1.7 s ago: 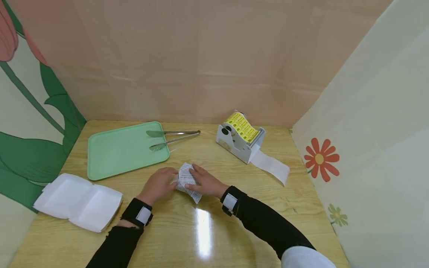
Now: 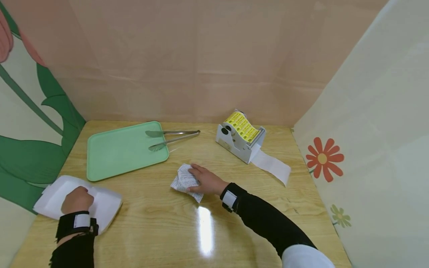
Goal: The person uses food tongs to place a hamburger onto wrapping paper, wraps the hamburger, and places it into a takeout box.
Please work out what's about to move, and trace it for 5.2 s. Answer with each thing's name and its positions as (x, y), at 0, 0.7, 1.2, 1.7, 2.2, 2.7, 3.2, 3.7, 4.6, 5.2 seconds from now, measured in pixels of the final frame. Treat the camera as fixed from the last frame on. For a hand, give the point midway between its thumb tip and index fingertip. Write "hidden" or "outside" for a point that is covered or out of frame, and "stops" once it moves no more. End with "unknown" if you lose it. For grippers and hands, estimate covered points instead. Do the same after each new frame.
hamburger wrapped in printed paper: (188, 182) (189, 182) (196, 176) (207, 172) (214, 171) (221, 171) (221, 171) (223, 169) (204, 169) (189, 188)
clamshell takeout box: (79, 204) (110, 197) (137, 191) (166, 186) (183, 186) (191, 179) stops
left hand: (98, 195) (121, 192) (149, 185) (179, 182) (197, 182) (204, 177) (183, 173) (184, 176) (191, 171) (188, 174)

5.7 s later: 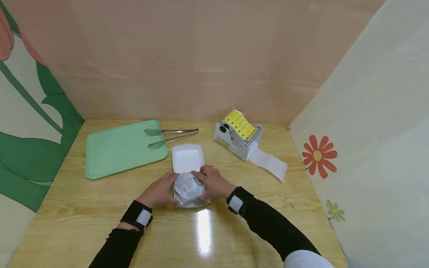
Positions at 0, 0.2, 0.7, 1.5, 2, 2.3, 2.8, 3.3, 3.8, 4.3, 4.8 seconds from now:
left hand: (192, 188) (192, 187) (192, 190) (193, 192) (194, 192) (194, 192) (195, 193) (195, 192) (187, 170) (188, 174) (189, 174)
right hand: (205, 186) (207, 184) (213, 187) (211, 187) (213, 183) (213, 185) (214, 190) (214, 189) (218, 165) (214, 170) (214, 172)

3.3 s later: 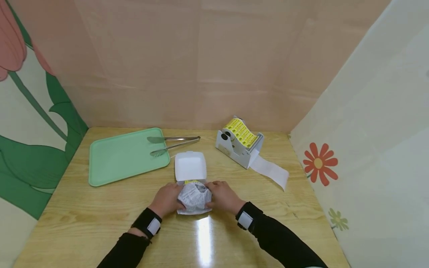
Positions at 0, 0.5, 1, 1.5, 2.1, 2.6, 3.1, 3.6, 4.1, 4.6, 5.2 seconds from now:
left hand: (198, 199) (189, 176) (190, 180) (191, 180) (185, 178) (190, 178) (186, 180) (184, 185) (188, 182) stops
right hand: (216, 196) (220, 171) (216, 177) (216, 178) (216, 175) (215, 177) (217, 181) (220, 185) stops

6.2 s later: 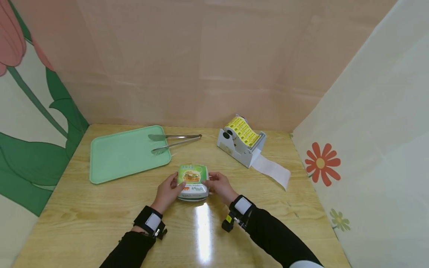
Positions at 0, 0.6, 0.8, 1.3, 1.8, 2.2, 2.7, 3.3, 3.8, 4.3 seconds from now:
left hand: (192, 177) (194, 185) (195, 185) (200, 182) stops

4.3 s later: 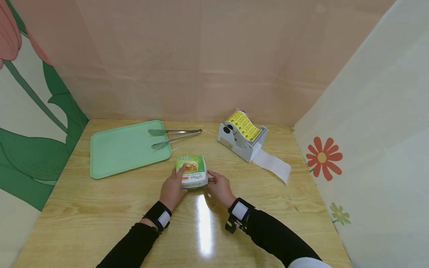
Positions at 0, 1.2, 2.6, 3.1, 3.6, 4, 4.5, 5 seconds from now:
right hand: (218, 179) (214, 182) (213, 179) (206, 176) (202, 176) stops

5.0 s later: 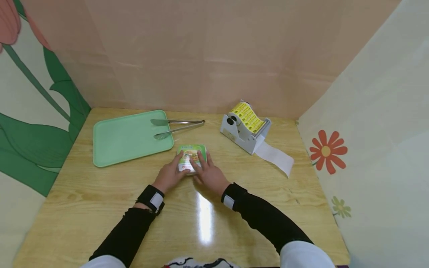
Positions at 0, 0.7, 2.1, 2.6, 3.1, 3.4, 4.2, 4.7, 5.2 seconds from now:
left hand: (198, 161) (197, 159) (194, 159) (191, 156) (197, 157) (198, 158) (196, 161) stops
right hand: (204, 166) (213, 158) (214, 158) (216, 155) (216, 150) (208, 162) (204, 162) stops

